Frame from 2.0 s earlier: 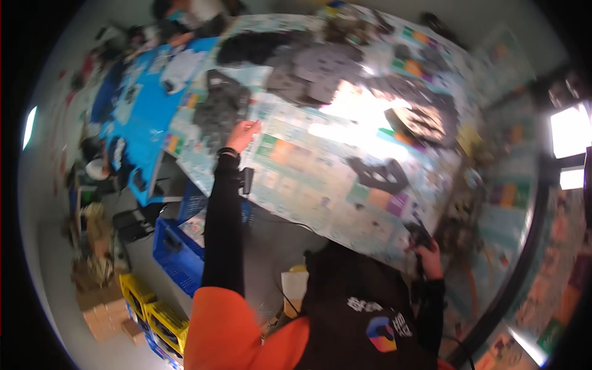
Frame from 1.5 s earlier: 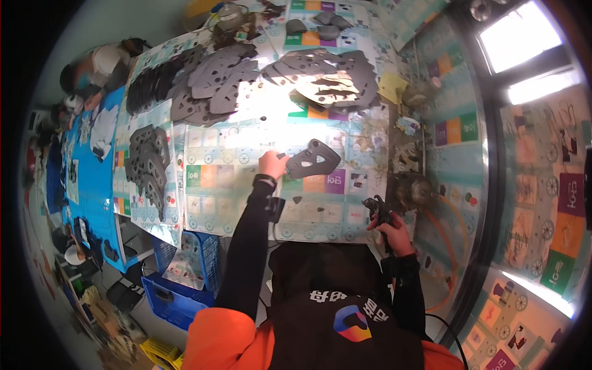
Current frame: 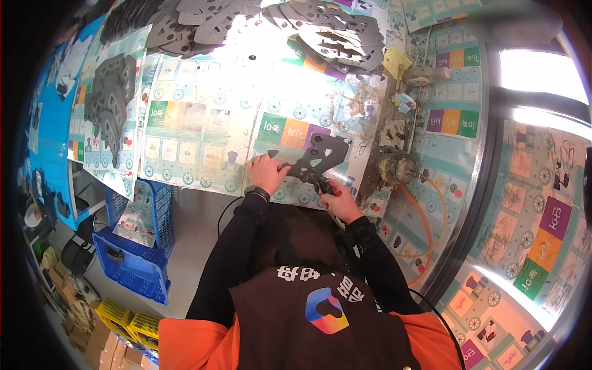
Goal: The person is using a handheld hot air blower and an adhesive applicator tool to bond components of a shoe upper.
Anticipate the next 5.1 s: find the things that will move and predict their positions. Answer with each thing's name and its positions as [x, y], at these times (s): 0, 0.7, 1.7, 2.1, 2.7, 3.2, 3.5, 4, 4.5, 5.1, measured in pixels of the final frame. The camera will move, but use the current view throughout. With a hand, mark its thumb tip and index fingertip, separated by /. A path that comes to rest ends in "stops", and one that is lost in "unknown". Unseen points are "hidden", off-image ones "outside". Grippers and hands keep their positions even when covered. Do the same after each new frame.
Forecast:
black adhesive spray gun: [322, 184] [335, 179] [353, 168] [352, 166] [345, 168] [343, 171] [337, 174] [333, 178] [332, 178] [331, 186]
right hand: [323, 198]/[321, 193] [336, 192]/[334, 189] [348, 178]/[349, 175] [347, 179]/[346, 173] [341, 178]/[339, 175] [342, 185]/[340, 180] [336, 186]/[335, 182] [333, 191]/[332, 187] [332, 193]/[330, 189] [328, 198]/[325, 189]

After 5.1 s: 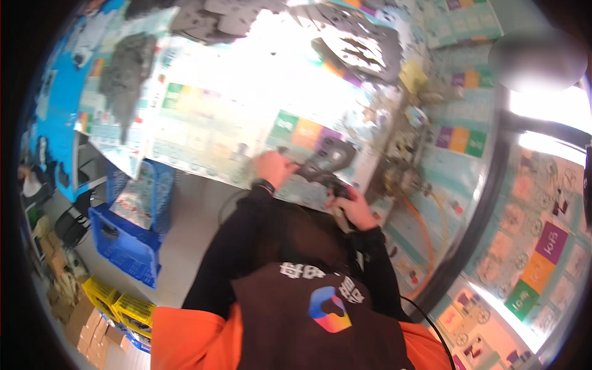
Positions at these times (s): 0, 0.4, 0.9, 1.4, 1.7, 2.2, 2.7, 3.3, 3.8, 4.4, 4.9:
black adhesive spray gun: [337, 189] [366, 176] [362, 177] [365, 188] [365, 194] [365, 190] [363, 192] [359, 182] [364, 185] [365, 181] [357, 191]
gray perforated shoe upper piece: [327, 159] [269, 108] [138, 113] stops
stack of gray shoe upper pieces: [359, 55] [359, 55] [359, 55] [359, 55] [359, 55] [365, 52] [362, 52] [329, 103] stops
small bunch of gray shoe upper pieces: hidden [326, 20] [326, 20] [326, 20] [326, 20] [326, 20] [326, 20] [326, 20] [334, 25] [295, 88] hidden
left hand: [298, 170]/[289, 171] [230, 139]/[235, 138] [135, 130]/[126, 134] [329, 39]/[321, 43] [337, 42]/[332, 51] [356, 47]/[346, 56] [353, 55]/[346, 51] [327, 11]/[296, 11] [314, 19]/[292, 13] [278, 63]/[277, 62] [367, 74]/[376, 42]
right hand: [332, 200]/[331, 191] [366, 191]/[361, 178] [357, 191]/[355, 179] [359, 205]/[359, 191] [360, 210]/[361, 199] [361, 204]/[361, 193] [357, 206]/[358, 195] [356, 198]/[357, 183] [360, 199]/[361, 187] [360, 196]/[361, 182] [353, 205]/[355, 191]

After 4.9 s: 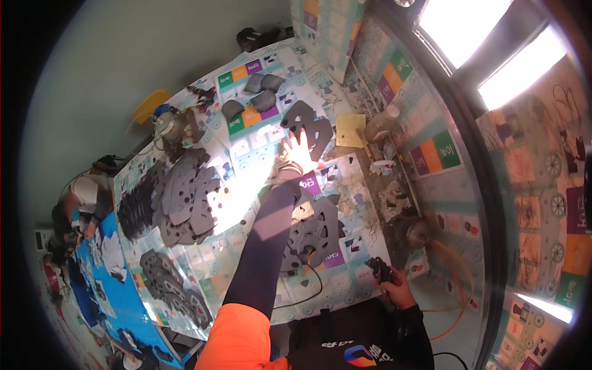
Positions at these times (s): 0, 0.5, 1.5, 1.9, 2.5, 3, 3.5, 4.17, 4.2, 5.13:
black adhesive spray gun: [380, 271] [384, 268] [382, 272] [394, 279] [369, 286] [361, 290] [356, 289] [356, 289] [356, 289] [363, 278]
gray perforated shoe upper piece: hidden hidden [297, 236] [302, 247] [344, 264] stops
small stack of gray shoe upper pieces: [308, 129] [310, 131] [288, 240] [281, 245] stops
left hand: [319, 167]/[300, 133] [311, 168]/[309, 141] [314, 259]/[299, 245] [304, 268]/[304, 266] [328, 285]/[327, 284] [328, 287]/[323, 289] stops
right hand: [383, 285]/[380, 272] [386, 284]/[382, 269] [387, 287]/[380, 274] [398, 292]/[390, 282] [377, 296]/[371, 285] [369, 299]/[365, 292] [361, 297]/[357, 290] [360, 296]/[356, 291] [360, 296]/[356, 291] [368, 288]/[365, 284]

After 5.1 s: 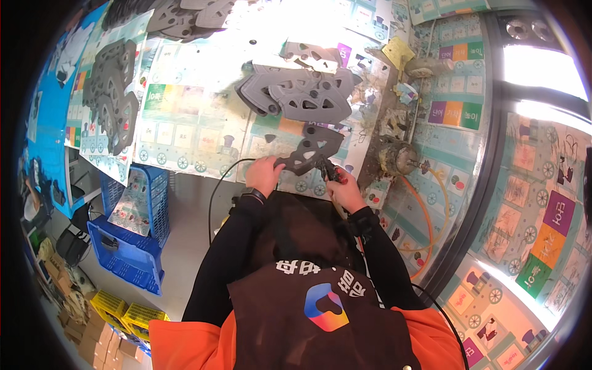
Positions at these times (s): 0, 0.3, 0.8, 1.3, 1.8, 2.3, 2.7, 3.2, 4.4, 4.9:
black adhesive spray gun: [329, 171] [335, 167] [342, 159] [345, 155] [339, 155] [337, 160] [335, 162] [329, 167] [320, 172] [354, 163]
gray perforated shoe upper piece: [313, 149] [312, 149] [312, 150] [312, 149] [313, 149] [313, 149] [312, 149] [313, 149] [314, 149] [261, 129]
left hand: [283, 165]/[274, 161] [283, 165]/[274, 161] [282, 166]/[273, 165] [282, 166]/[273, 165] [282, 165]/[273, 164] [282, 166]/[274, 164] [283, 165]/[274, 164] [283, 165]/[274, 164] [284, 164]/[274, 164] [211, 147]/[212, 147]
right hand: [329, 185]/[327, 179] [335, 180]/[333, 176] [341, 174]/[340, 169] [344, 169]/[343, 163] [337, 169]/[337, 164] [338, 175]/[336, 170] [335, 176]/[334, 171] [328, 179]/[327, 175] [324, 187]/[320, 181] [356, 181]/[347, 167]

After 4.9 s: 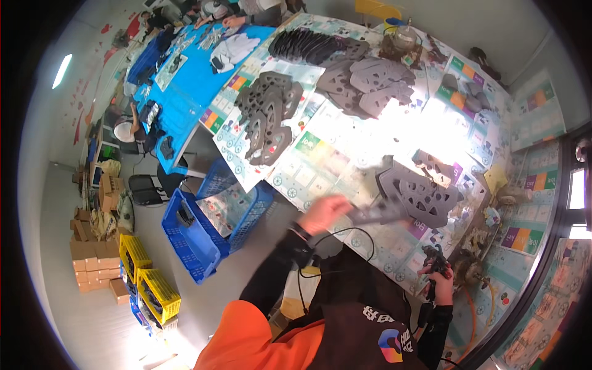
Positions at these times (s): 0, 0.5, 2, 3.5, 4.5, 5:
black adhesive spray gun: [437, 262] [436, 266] [410, 270] [409, 266] [426, 260] [433, 258]
gray perforated shoe upper piece: [381, 211] [271, 145] stops
gray perforated shoe upper piece: [421, 196] [421, 196] [410, 243] stops
left hand: [346, 207]/[345, 207] [337, 199]/[335, 194] [381, 243]/[374, 246] stops
right hand: [433, 276]/[430, 264] [433, 280]/[432, 268] [407, 281]/[406, 274] [404, 275]/[404, 269] [421, 271]/[421, 267] [427, 269]/[428, 264]

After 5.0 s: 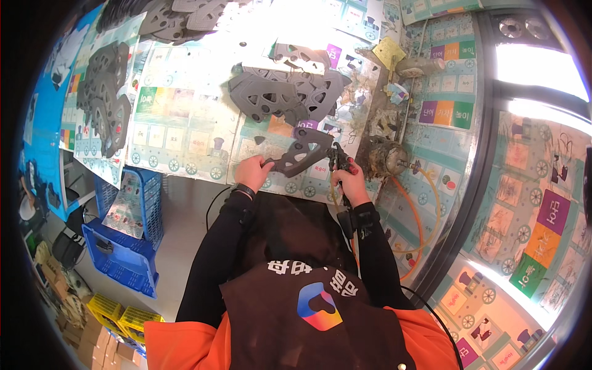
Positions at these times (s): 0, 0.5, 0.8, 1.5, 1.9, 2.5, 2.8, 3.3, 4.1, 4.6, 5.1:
black adhesive spray gun: [339, 159] [336, 156] [332, 156] [330, 163] [325, 163] [318, 168] [319, 171] [311, 171] [346, 166] [339, 165] [348, 174]
gray perforated shoe upper piece: [302, 152] [303, 152] [303, 151] [303, 151] [303, 151] [303, 150] [303, 151] [281, 149] [226, 147] [98, 105] [98, 105]
right hand: [336, 174]/[335, 168] [334, 170]/[333, 164] [329, 170]/[329, 164] [330, 177]/[328, 173] [324, 177]/[324, 172] [320, 182]/[317, 177] [320, 186]/[319, 181] [313, 185]/[310, 179] [350, 182]/[343, 169] [339, 176]/[335, 164] [347, 191]/[343, 177]

